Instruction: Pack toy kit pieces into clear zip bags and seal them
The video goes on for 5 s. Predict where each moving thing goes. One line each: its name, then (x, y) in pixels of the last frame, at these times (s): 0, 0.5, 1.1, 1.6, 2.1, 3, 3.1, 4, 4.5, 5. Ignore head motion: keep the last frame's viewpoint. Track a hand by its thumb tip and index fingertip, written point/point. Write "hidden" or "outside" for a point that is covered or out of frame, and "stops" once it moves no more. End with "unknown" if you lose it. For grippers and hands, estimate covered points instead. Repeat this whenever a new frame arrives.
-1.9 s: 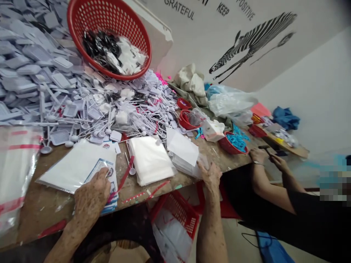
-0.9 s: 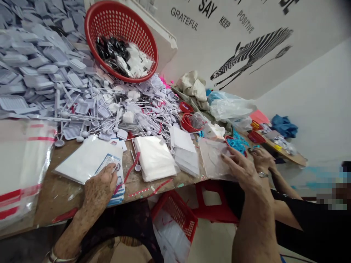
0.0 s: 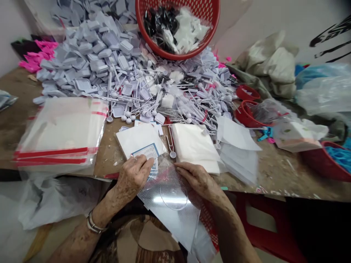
clear plastic mesh sheet: (171, 201) (175, 198) (164, 191) (164, 190) (167, 191) (154, 179) (153, 174) (150, 164) (150, 166) (151, 167)
clear bag with white sheet and blue-bordered card: (140, 148) (145, 148) (146, 148) (143, 150) (148, 154) (140, 153) (140, 149) (142, 150) (135, 147) (134, 145)
left hand: (149, 165)/(154, 159) (148, 169)/(155, 165) (137, 165)/(136, 161) (136, 179)/(142, 168) (132, 142)/(128, 131) (134, 139)/(130, 128) (136, 139)/(132, 126) (144, 148)/(140, 137) (150, 152)/(147, 142) (146, 147)/(148, 144)
right hand: (178, 170)/(171, 168) (186, 165)/(179, 162) (184, 164)/(178, 161) (183, 163)/(178, 162) (184, 164)/(181, 167) (167, 152)/(168, 152) (166, 149)/(168, 147) (169, 169)/(179, 161) (164, 163)/(174, 155) (164, 164)/(173, 155)

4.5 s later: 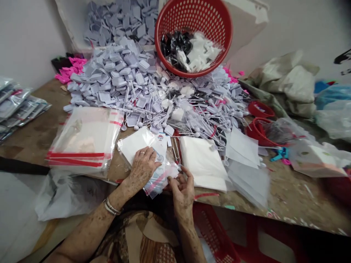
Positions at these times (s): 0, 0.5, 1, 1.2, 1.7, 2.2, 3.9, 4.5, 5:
clear plastic mesh sheet: (158, 175) (159, 177) (160, 172) (160, 171) (161, 165) hidden hidden hidden hidden
clear bag with white sheet and blue-bordered card: (145, 156) (144, 154) (150, 155) (150, 156) (151, 153) (154, 149) (159, 141) (168, 151) (165, 155)
left hand: (159, 162)/(156, 152) (155, 157)/(157, 154) (160, 164)/(158, 156) (155, 160)/(156, 159) (159, 161)/(159, 156) (138, 160)/(127, 149) (166, 170)/(170, 173) (142, 143)/(143, 136) (148, 149)/(146, 137)
right hand: (172, 175)/(181, 167) (172, 175)/(180, 167) (174, 176)/(181, 164) (171, 176)/(181, 165) (172, 173)/(178, 164) (171, 168)/(183, 159) (174, 156)/(177, 152) (189, 161)/(192, 156) (182, 161)/(186, 158)

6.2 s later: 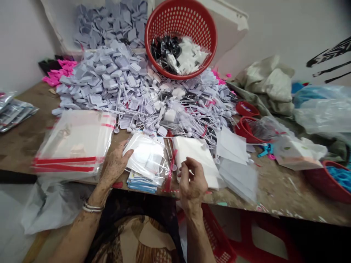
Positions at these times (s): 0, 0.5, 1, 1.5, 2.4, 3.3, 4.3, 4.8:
small lavender plastic tray: hidden hidden hidden hidden (138, 103) (176, 164) (156, 146) (147, 143)
left hand: (130, 149)/(128, 141) (131, 150)/(130, 141) (149, 157)/(153, 148) (148, 152)/(150, 143) (173, 175)/(167, 153) (157, 156)/(160, 153) (144, 148)/(142, 138) (145, 149)/(142, 137)
right hand: (181, 164)/(180, 159) (163, 167)/(162, 156) (155, 168)/(153, 159) (156, 169)/(153, 164) (143, 108)/(140, 104) (177, 167)/(177, 158) (157, 154)/(158, 154) (159, 159)/(156, 150)

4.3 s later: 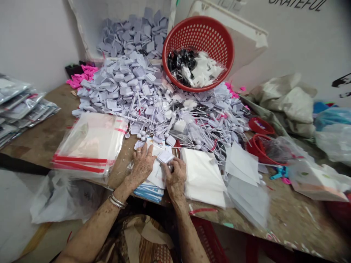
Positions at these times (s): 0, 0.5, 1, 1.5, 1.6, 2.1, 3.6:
small lavender plastic tray: (165, 156) (156, 150) stops
right hand: (165, 163)/(166, 164) (165, 169)/(164, 158) (175, 184)/(165, 172) (230, 114)/(230, 114) (225, 109)/(228, 107) (213, 104)/(216, 102) (160, 163)/(160, 163)

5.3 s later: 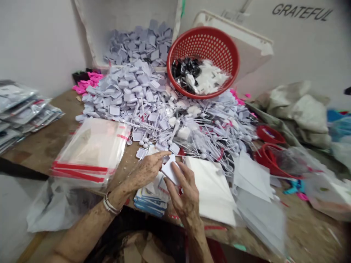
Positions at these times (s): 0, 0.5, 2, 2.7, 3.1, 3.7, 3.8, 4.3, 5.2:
clear bag with white sheet and blue-bordered card: (156, 183) (156, 183) (156, 173) (158, 172) (157, 174) (156, 176) (155, 177) (157, 177) (159, 175)
flat square lavender plastic piece: (172, 171) (179, 183) (205, 208) (193, 194) (183, 182) (172, 175) (171, 175) (173, 173) (170, 170)
left hand: (164, 158)/(171, 153) (174, 174)/(174, 169) (180, 186)/(184, 175) (179, 181)/(182, 179) (171, 170)/(175, 165) (160, 164)/(165, 156) (162, 166)/(165, 156) (165, 170)/(166, 156) (162, 173)/(165, 155)
right hand: (170, 180)/(172, 164) (177, 191)/(179, 174) (195, 208)/(200, 195) (185, 196)/(189, 180) (175, 184)/(193, 166) (164, 178)/(184, 162) (164, 176)/(186, 162) (174, 182)/(181, 170) (173, 179)/(182, 169)

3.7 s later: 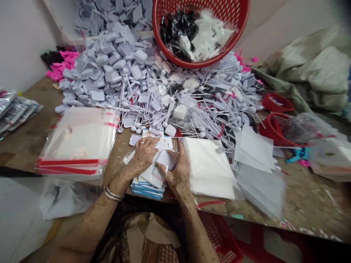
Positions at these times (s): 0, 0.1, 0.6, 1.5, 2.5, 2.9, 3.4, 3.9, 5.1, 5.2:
flat square lavender plastic piece: (166, 159) (165, 159) (167, 157) (165, 154) (166, 151) stops
long thin lavender toy spoon: hidden hidden hidden hidden hidden (221, 138) (218, 153) (216, 179) (159, 157) (160, 158)
left hand: (154, 149)/(159, 140) (156, 151)/(159, 140) (159, 154)/(160, 140) (156, 158)/(158, 139) (158, 153)/(162, 142) (157, 153)/(161, 142) (173, 173)/(180, 162) (175, 169)/(179, 164) (144, 154)/(146, 145) (146, 155)/(146, 145)
right hand: (159, 163)/(180, 144) (159, 160)/(182, 144) (170, 166)/(176, 153) (168, 163)/(177, 151) (208, 168)/(202, 157) (225, 141)/(222, 143) (239, 160)/(232, 159) (239, 196)/(230, 188) (174, 165)/(167, 166) (176, 166)/(169, 165)

